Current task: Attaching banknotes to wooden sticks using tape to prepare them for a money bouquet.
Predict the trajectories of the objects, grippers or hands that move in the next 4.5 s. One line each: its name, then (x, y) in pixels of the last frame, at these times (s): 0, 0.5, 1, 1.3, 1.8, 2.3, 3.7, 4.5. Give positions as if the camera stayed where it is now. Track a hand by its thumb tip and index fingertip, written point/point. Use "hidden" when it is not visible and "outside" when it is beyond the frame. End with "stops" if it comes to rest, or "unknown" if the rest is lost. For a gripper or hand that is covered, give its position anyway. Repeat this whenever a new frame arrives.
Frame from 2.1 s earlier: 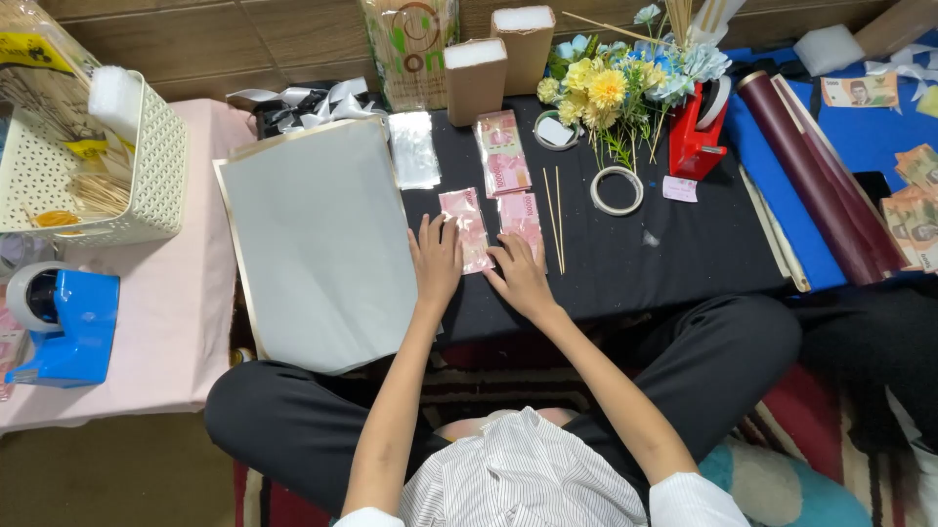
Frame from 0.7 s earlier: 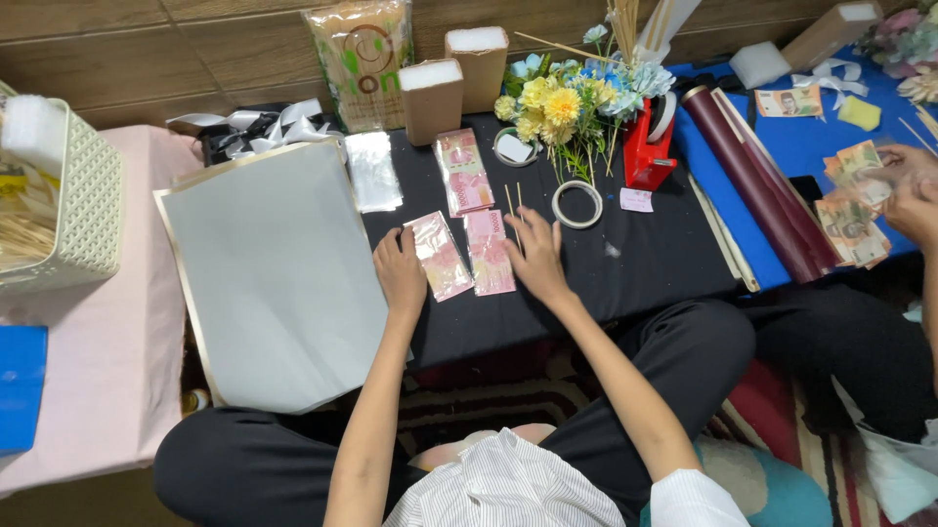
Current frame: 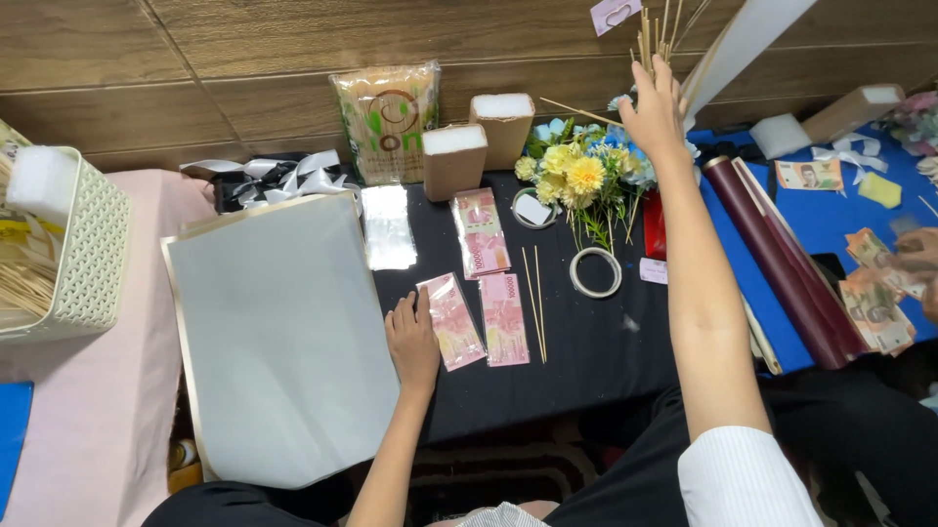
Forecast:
long wooden stick: hidden hidden (644, 52) (543, 319) (490, 391) (490, 402) (488, 394) (485, 393)
left hand: (423, 324)/(420, 288) (426, 323)/(422, 291) (422, 317)/(425, 291) (424, 324)/(428, 307) (454, 348)/(446, 332) (442, 323)/(435, 309) (439, 326)/(443, 301) (462, 328)/(451, 306)
right hand: (623, 100)/(636, 64) (634, 63)/(643, 18) outside (587, 188)/(569, 177) (458, 314)/(445, 294) (462, 346)/(456, 329) (464, 339)/(454, 322) (582, 276)/(573, 268)

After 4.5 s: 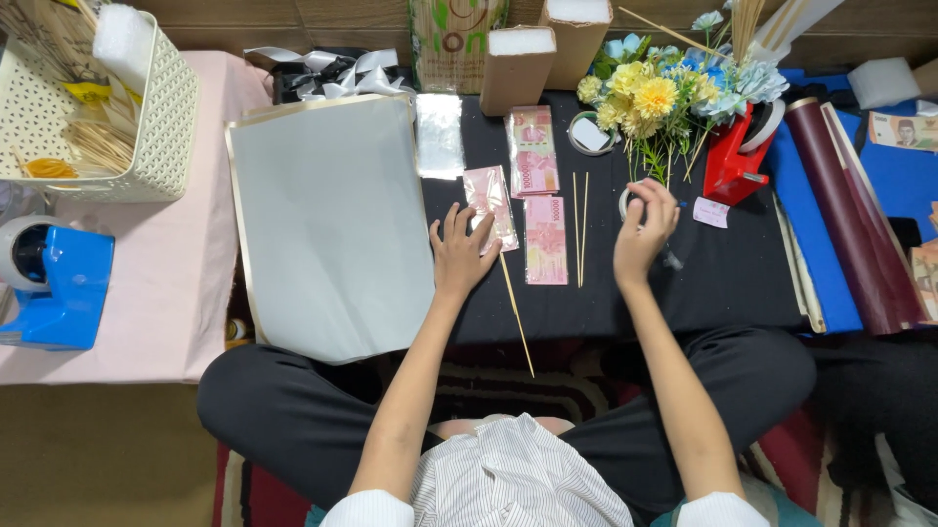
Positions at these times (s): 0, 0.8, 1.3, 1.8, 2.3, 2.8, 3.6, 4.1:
right hand: (635, 196)/(627, 187) (769, 163)/(758, 174) (761, 158)/(759, 166) (747, 193)/(749, 198) (579, 206)/(575, 198) (491, 204)/(469, 162) (483, 200)/(468, 156) (490, 203)/(480, 153)

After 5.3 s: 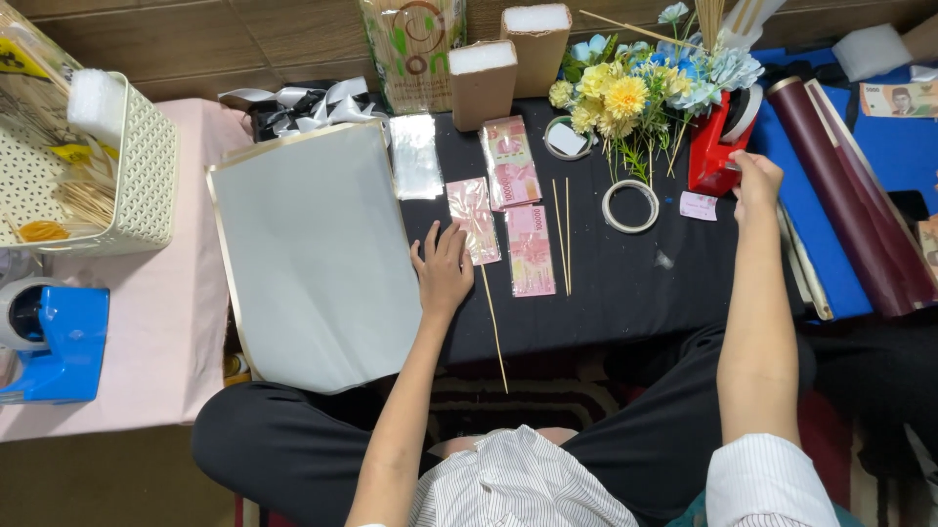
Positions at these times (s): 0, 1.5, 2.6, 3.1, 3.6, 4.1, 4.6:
left hand: (463, 255)/(461, 232) (467, 250)/(466, 236) (486, 262)/(461, 232) (486, 263)/(462, 231) (487, 264)/(463, 233) (481, 261)/(470, 242) (468, 258)/(471, 251)
right hand: (738, 152)/(734, 152) (688, 205)/(687, 194) (485, 243)/(459, 203) (475, 243)/(458, 197) (475, 246)/(461, 198) (482, 249)/(464, 199) (516, 303)/(516, 298)

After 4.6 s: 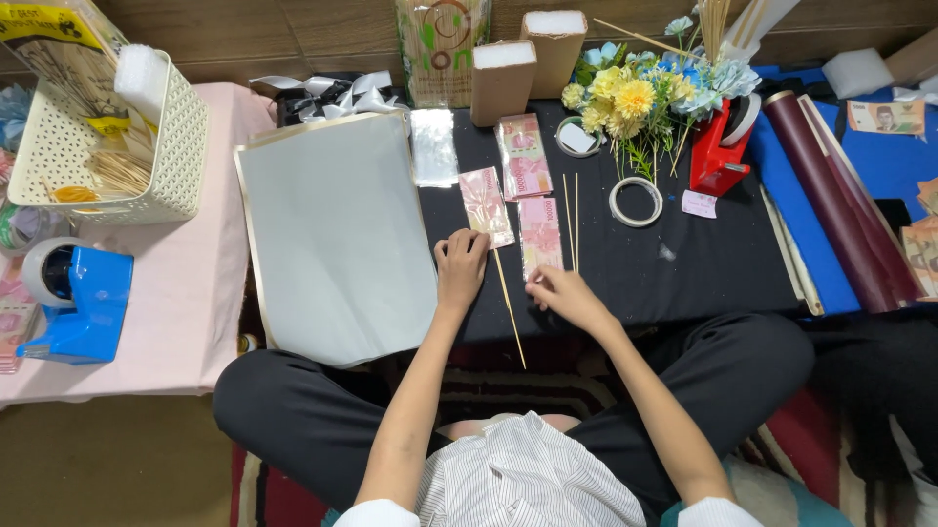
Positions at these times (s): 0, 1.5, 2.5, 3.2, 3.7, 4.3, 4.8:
pink banknote in clear sleeve: (487, 208) (484, 163) stops
long wooden stick: (507, 299) (499, 242) (504, 235) stops
left hand: (485, 248)/(488, 242) (466, 240)/(470, 216) (468, 242)/(473, 234) (472, 215)/(463, 187) (471, 216)/(462, 185) (471, 217)/(460, 187) (475, 228)/(466, 205)
right hand: (531, 290)/(530, 287) (506, 282)/(503, 289) (625, 245)/(620, 240) (633, 233)/(629, 228) (720, 34)/(720, 7) outside outside

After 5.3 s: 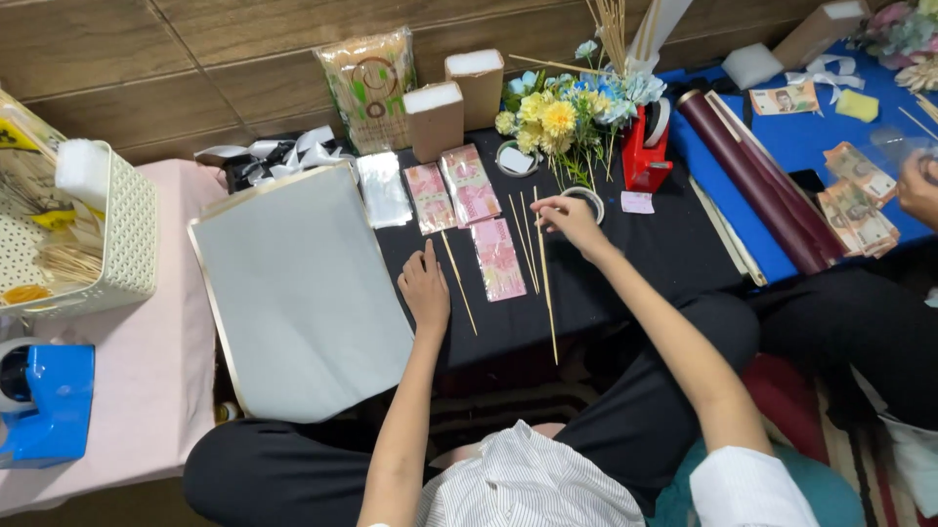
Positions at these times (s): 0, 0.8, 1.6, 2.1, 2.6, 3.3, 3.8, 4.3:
long wooden stick: (545, 275) (514, 317) (516, 333) stops
left hand: (436, 264)/(430, 242) (436, 270)/(428, 250) (485, 278)/(484, 259) stops
right hand: (543, 212)/(534, 207) (504, 292)/(511, 274) (509, 306)/(506, 293) (510, 306)/(504, 294) (511, 309)/(501, 287) stops

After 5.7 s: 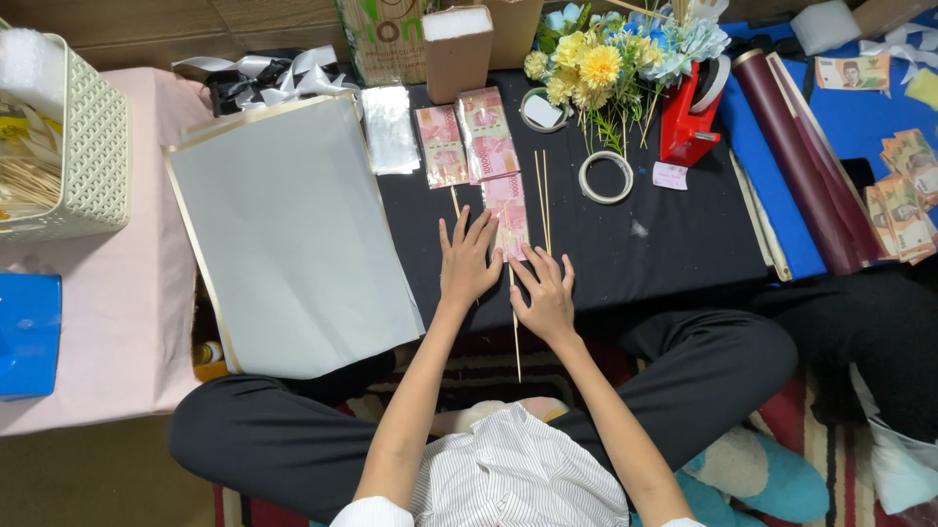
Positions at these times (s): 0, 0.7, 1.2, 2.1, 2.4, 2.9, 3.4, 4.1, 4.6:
right hand: (513, 286)/(507, 258) (512, 285)/(507, 257) (512, 286)/(508, 257) (512, 286)/(507, 258) (512, 286)/(507, 259) (512, 286)/(507, 258) (522, 280)/(527, 259) (734, 149)/(741, 129) (709, 120)/(702, 125)

